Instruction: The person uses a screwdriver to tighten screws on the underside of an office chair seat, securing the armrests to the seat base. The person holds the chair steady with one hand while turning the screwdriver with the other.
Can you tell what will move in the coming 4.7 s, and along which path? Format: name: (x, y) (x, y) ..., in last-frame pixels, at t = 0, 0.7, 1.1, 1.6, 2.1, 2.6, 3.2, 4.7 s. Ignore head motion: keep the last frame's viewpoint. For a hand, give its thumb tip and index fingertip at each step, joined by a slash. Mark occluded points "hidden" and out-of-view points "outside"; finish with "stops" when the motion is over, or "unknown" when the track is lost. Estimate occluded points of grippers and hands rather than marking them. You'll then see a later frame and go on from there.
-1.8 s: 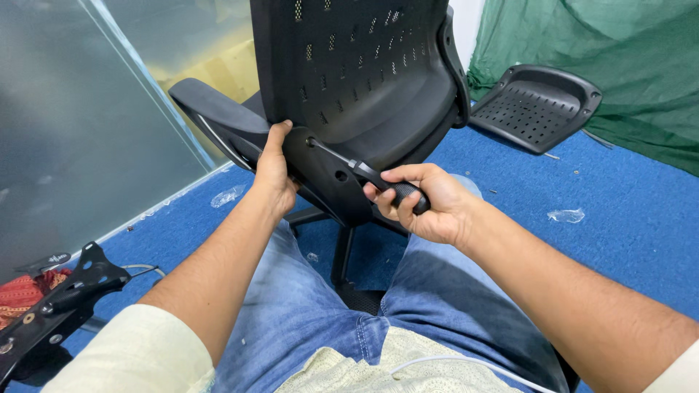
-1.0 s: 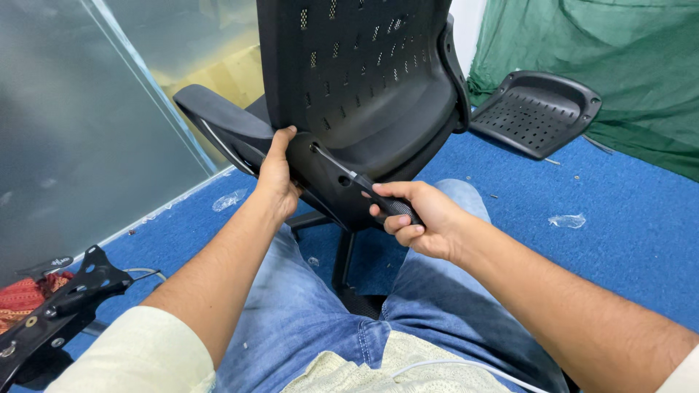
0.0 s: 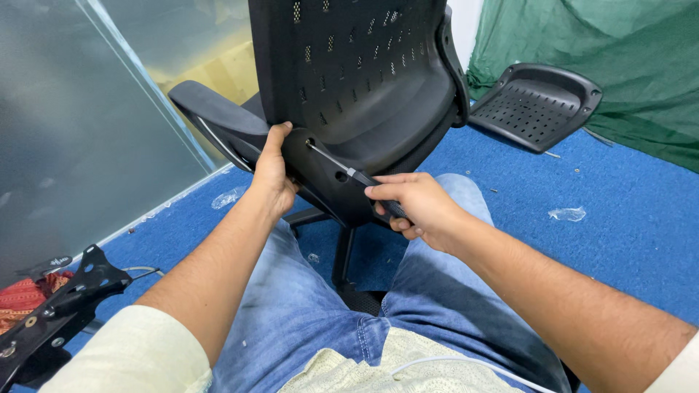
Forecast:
right hand: (372, 192)/(366, 192) (374, 187)/(370, 173) (368, 195)/(364, 198) (369, 179)/(375, 194) (389, 180)/(367, 177) (380, 179)/(377, 187) (385, 172)/(376, 186) (378, 173)/(375, 181)

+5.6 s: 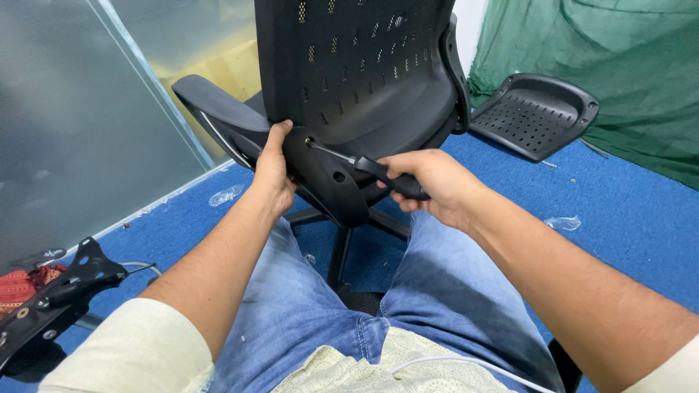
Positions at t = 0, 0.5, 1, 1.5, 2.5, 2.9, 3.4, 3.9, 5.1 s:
black-handled screwdriver: (372, 168) (373, 169) (370, 171) (370, 174) (372, 178) (368, 178) (362, 182) (361, 179) (355, 182)
black office chair with armrests: (351, 111) (352, 110) (351, 111) (350, 111) (351, 112) (348, 112) (347, 107) (348, 110) (337, 118)
left hand: (287, 122)/(304, 134) (289, 122)/(305, 132) (289, 122)/(305, 135) (289, 124)/(305, 134) (291, 121)/(308, 133) (286, 122)/(303, 134) (278, 125)/(301, 136) (272, 127)/(302, 142) (258, 136)/(289, 154)
right hand: (389, 171)/(372, 170) (392, 172)/(389, 175) (382, 174)/(382, 182) (381, 182)/(378, 189) (384, 178)/(386, 188) (372, 185)/(370, 178) (382, 175)/(362, 190) (382, 179)/(368, 192) (369, 183)/(369, 199)

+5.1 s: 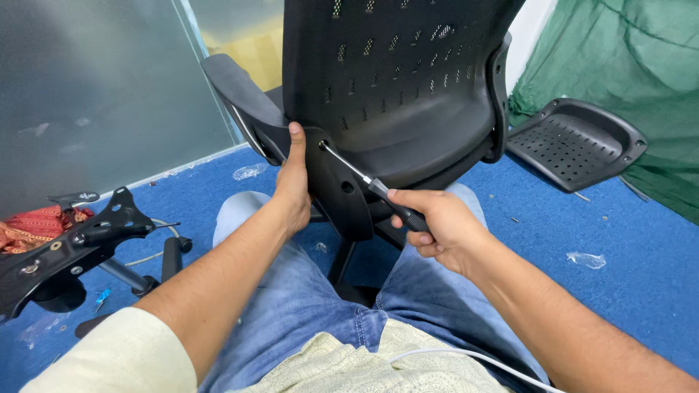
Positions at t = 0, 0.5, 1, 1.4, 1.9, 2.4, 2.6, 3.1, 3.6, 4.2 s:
black-handled screwdriver: (380, 189) (357, 198) (356, 196) (357, 185) (355, 190) (365, 191) (363, 197) stops
black office chair with armrests: (374, 118) (359, 119) (358, 120) (357, 115) (359, 116) (361, 118) (364, 118) (359, 120) stops
left hand: (291, 126)/(319, 146) (271, 135)/(300, 150) (297, 149)/(291, 153) (296, 149)/(283, 159) (300, 150)/(288, 159) (289, 148)/(291, 156) (278, 137)/(304, 149) (275, 125)/(293, 139) (277, 124)/(289, 141) (284, 126)/(278, 155)
right hand: (395, 193)/(392, 208) (376, 206)/(363, 220) (375, 196)/(358, 209) (374, 192)/(366, 195) (371, 193)/(362, 205) (389, 186)/(373, 199) (375, 213)/(377, 211) (380, 209)/(376, 229) (376, 214)/(366, 217) (372, 215)/(374, 195)

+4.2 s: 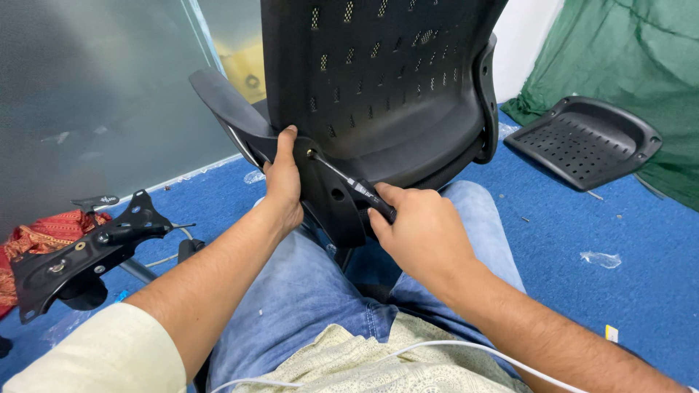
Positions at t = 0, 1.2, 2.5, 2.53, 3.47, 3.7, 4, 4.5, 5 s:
black-handled screwdriver: (369, 196) (378, 202) (381, 194) (380, 193) (380, 197) (383, 190) (386, 191) (382, 195) (381, 197)
left hand: (290, 127)/(285, 156) (296, 128)/(289, 158) (302, 123)/(286, 158) stops
right hand: (376, 214)/(378, 194) (405, 209)/(383, 210) (391, 190)/(381, 204) (387, 191)/(381, 205) (389, 207)/(383, 212) (402, 207)/(398, 193) (408, 199)/(391, 188) (397, 216)/(396, 192) (397, 195)/(378, 208)

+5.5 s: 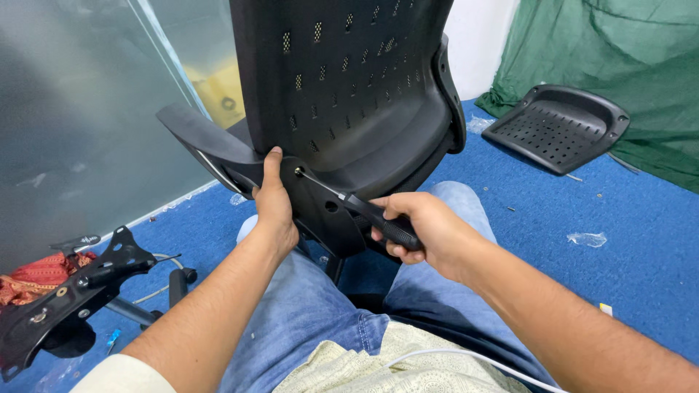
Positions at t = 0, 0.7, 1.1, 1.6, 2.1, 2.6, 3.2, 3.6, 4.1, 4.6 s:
right hand: (385, 211)/(354, 207) (369, 219)/(368, 232) (362, 223)/(352, 230) (379, 215)/(360, 204) (377, 222)/(373, 206) (372, 217)/(358, 220) (384, 207)/(362, 223) (375, 224)/(361, 213) (374, 219)/(367, 220) (387, 206)/(373, 207)

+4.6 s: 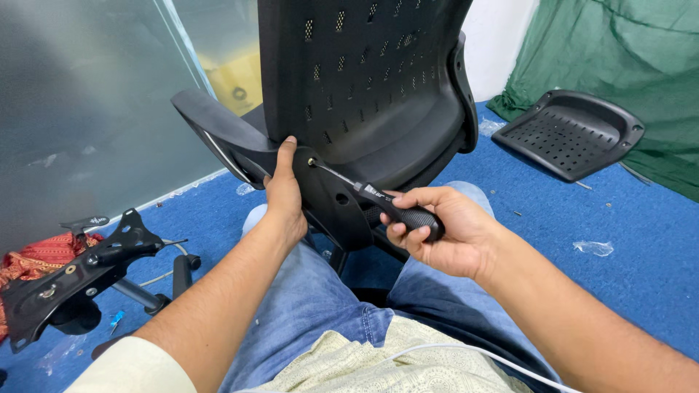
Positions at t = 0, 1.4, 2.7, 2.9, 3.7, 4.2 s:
right hand: (400, 200)/(385, 200) (390, 210)/(390, 195) (403, 190)/(380, 219) (392, 206)/(381, 214) (388, 199)/(385, 219) (378, 211)/(373, 208)

